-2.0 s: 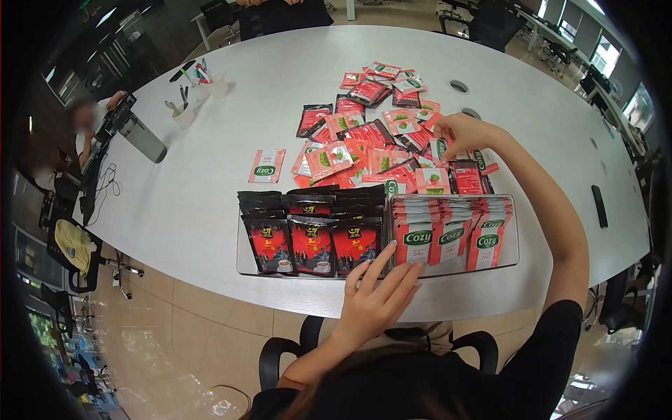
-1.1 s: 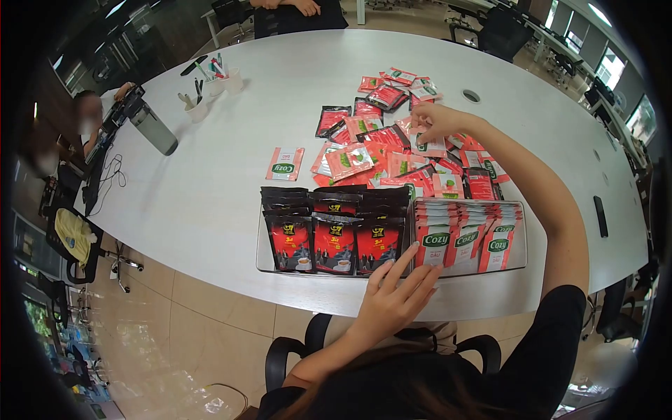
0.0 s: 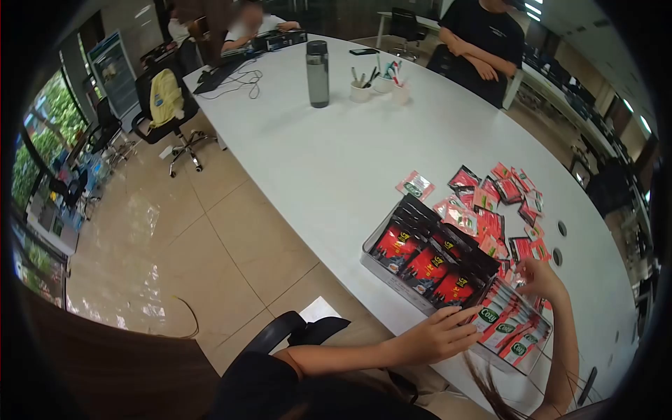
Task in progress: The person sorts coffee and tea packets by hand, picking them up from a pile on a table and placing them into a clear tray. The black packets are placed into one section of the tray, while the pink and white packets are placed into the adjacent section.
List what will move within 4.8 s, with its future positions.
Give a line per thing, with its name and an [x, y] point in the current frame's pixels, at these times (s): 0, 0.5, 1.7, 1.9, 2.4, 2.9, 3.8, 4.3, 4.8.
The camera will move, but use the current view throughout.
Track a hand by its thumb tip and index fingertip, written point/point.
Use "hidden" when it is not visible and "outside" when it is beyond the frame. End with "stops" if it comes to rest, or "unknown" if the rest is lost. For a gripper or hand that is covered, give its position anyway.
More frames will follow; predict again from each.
pink and white Cozy tea packet: [514, 277] [533, 285] [479, 332] [483, 326] [545, 320] [521, 319] [489, 316] stops
pink and white Cozy tea packet: hidden hidden [452, 317] [450, 316] [459, 323] [457, 328] [456, 327] [462, 344] [509, 340]
pink and white Cozy tea packet: hidden hidden [404, 322] [407, 320] [423, 320] [423, 311] [422, 308] [432, 321] [434, 339]
left hand: [464, 346]/[475, 334] [465, 350]/[481, 334] [428, 324]/[441, 289] [428, 319]/[436, 288] [439, 317]/[454, 297] [439, 314]/[450, 300] [439, 311]/[447, 293] [447, 328]/[461, 314] [448, 336]/[468, 327]
right hand: [517, 295]/[523, 275] [537, 281]/[545, 269] [449, 358]/[434, 350] [452, 358]/[443, 350] [546, 329]/[563, 311] [530, 329]/[545, 295] [473, 343]/[475, 328] [479, 341]/[484, 318] [527, 340]/[527, 332]

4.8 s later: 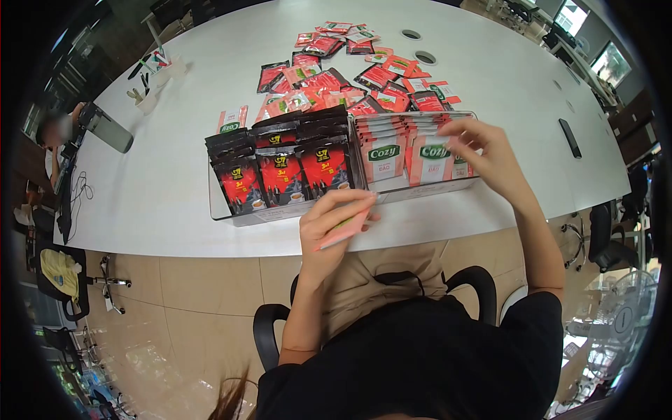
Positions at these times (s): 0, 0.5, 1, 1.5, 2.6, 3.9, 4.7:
pink and white Cozy tea packet: [344, 230] [367, 210] [381, 218] [377, 218] [460, 148] [458, 159] [458, 159]
black and red G7 coffee packet: hidden hidden hidden hidden hidden [373, 72] [398, 53]
black and red G7 coffee packet: hidden hidden hidden hidden hidden [396, 91] [428, 57]
left hand: [359, 213]/[365, 189] [366, 220]/[348, 191] [377, 226]/[376, 197] [375, 227]/[360, 208] [386, 352]/[393, 309] [382, 205]/[395, 186] [387, 197]/[374, 170]
right hand: [451, 145]/[443, 137] [420, 190]/[424, 190] [419, 181]/[417, 175] [402, 220]/[381, 198] [443, 185]/[447, 167] [400, 95]/[367, 65] [425, 53]/[435, 46]

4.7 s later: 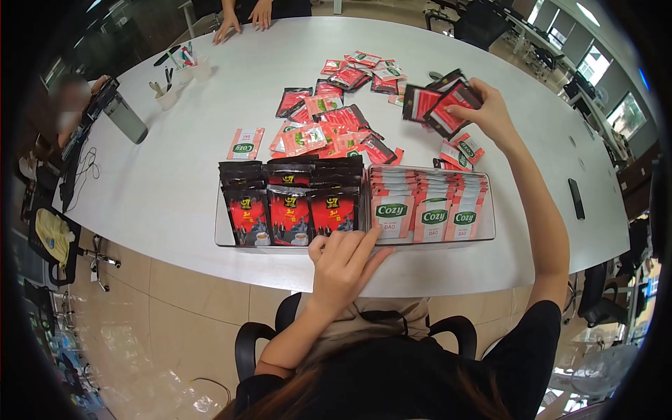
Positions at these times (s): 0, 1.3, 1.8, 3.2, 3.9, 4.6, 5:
black and red G7 coffee packet: [422, 105] [307, 285] [242, 203] [252, 218] stops
black and red G7 coffee packet: [452, 113] [256, 292] [189, 241] [292, 256] [315, 211] [313, 212] [315, 217]
black and red G7 coffee packet: [454, 90] [285, 289] [219, 253] [259, 276] [222, 242] [221, 251] [298, 235]
left hand: [386, 252]/[378, 227] [257, 305]/[263, 265] [179, 252]/[194, 219] [278, 276]/[246, 253] [204, 234]/[214, 205] [205, 249]/[211, 219] [250, 317]/[246, 264]
right hand: [449, 108]/[461, 101] [325, 291]/[286, 275] [255, 204]/[256, 178] [249, 249]/[234, 237] [312, 226]/[266, 154] [295, 217]/[264, 157] [305, 229]/[290, 211]

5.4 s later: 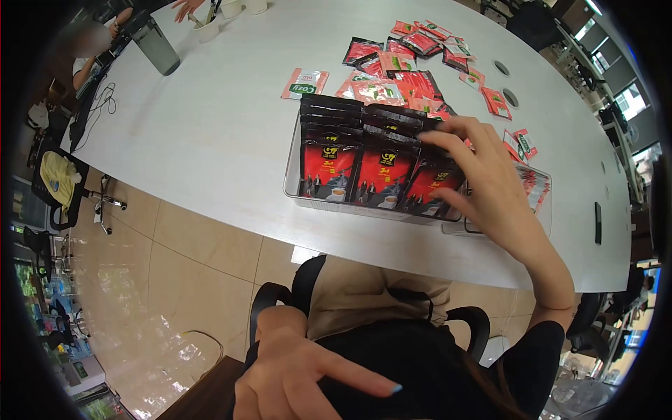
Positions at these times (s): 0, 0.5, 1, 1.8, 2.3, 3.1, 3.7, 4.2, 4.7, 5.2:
black and red G7 coffee packet: [328, 170] [328, 170] [330, 176] [349, 183] stops
black and red G7 coffee packet: [433, 185] [427, 186] [426, 172] [449, 189] stops
red and white Cozy tea packet: [496, 103] [496, 103] [496, 103] [496, 103] [496, 103] [528, 105] [526, 136] [544, 165] [595, 232] [453, 319]
red and white Cozy tea packet: hidden hidden hidden hidden hidden [530, 141] [520, 135] [510, 182] [485, 254] [431, 347]
clear tray of black coffee packets: [374, 166] [374, 166] [379, 165] [392, 175] stops
left hand: outside [277, 275]/[225, 186] [322, 178]/[293, 136] [320, 183]/[304, 145] [311, 191]/[298, 145] [309, 196]/[300, 146] [378, 265]/[375, 253] [378, 220]/[375, 207] [410, 283]/[409, 262] [422, 313]/[439, 286]
right hand: [445, 189]/[436, 141] [425, 198]/[404, 101] [426, 187]/[406, 100] [538, 156]/[523, 133] [524, 120]/[517, 95] [538, 119]/[527, 99] [529, 149]/[528, 129] [552, 181]/[551, 164] [588, 250]/[603, 230] [456, 345]/[448, 345]

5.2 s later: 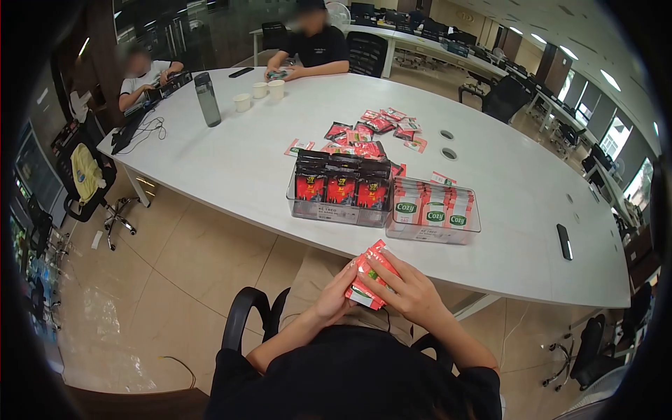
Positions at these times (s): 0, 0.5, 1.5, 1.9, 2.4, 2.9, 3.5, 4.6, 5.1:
red and white Cozy tea packet: [376, 271] [358, 284] [332, 290] [446, 220] [410, 204] [422, 191] [421, 183] [405, 202] [405, 202]
red and white Cozy tea packet: [370, 281] [350, 286] [307, 289] [375, 241] [401, 228] [399, 223] [400, 223] [400, 221] [448, 187]
red and white Cozy tea packet: [361, 295] [343, 300] [309, 308] [347, 251] [374, 230] [373, 228] [373, 229] [372, 228] [382, 226]
left hand: [351, 264]/[369, 257] [342, 277]/[343, 253] [311, 299]/[304, 279] [360, 257]/[358, 234] [387, 237]/[395, 224] [386, 234]/[392, 225] [386, 237]/[393, 226] [384, 237]/[390, 226] [383, 237]/[390, 222]
right hand: [382, 292]/[365, 272] [368, 310]/[354, 287] [338, 301]/[331, 286] [447, 231]/[470, 213] [414, 212]/[412, 196] [419, 202]/[417, 191] [444, 199]/[436, 190] [410, 215]/[410, 201] [461, 199]/[452, 185]

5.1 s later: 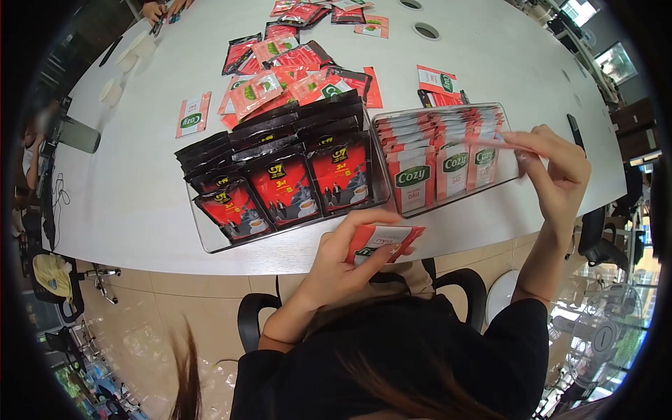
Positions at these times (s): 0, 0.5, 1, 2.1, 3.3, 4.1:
red and white Cozy tea packet: [499, 145] [466, 154] [455, 169] stops
red and white Cozy tea packet: [384, 244] [401, 260] [401, 260] [486, 162] stops
left hand: [389, 248]/[393, 220] [399, 270]/[400, 247] [394, 256]/[392, 235] [402, 254]/[404, 241] [400, 259]/[407, 245] unknown
right hand: [519, 164]/[507, 142] [486, 156]/[488, 138] [458, 212]/[452, 191] [505, 155]/[500, 137] [434, 236]/[414, 189] unknown

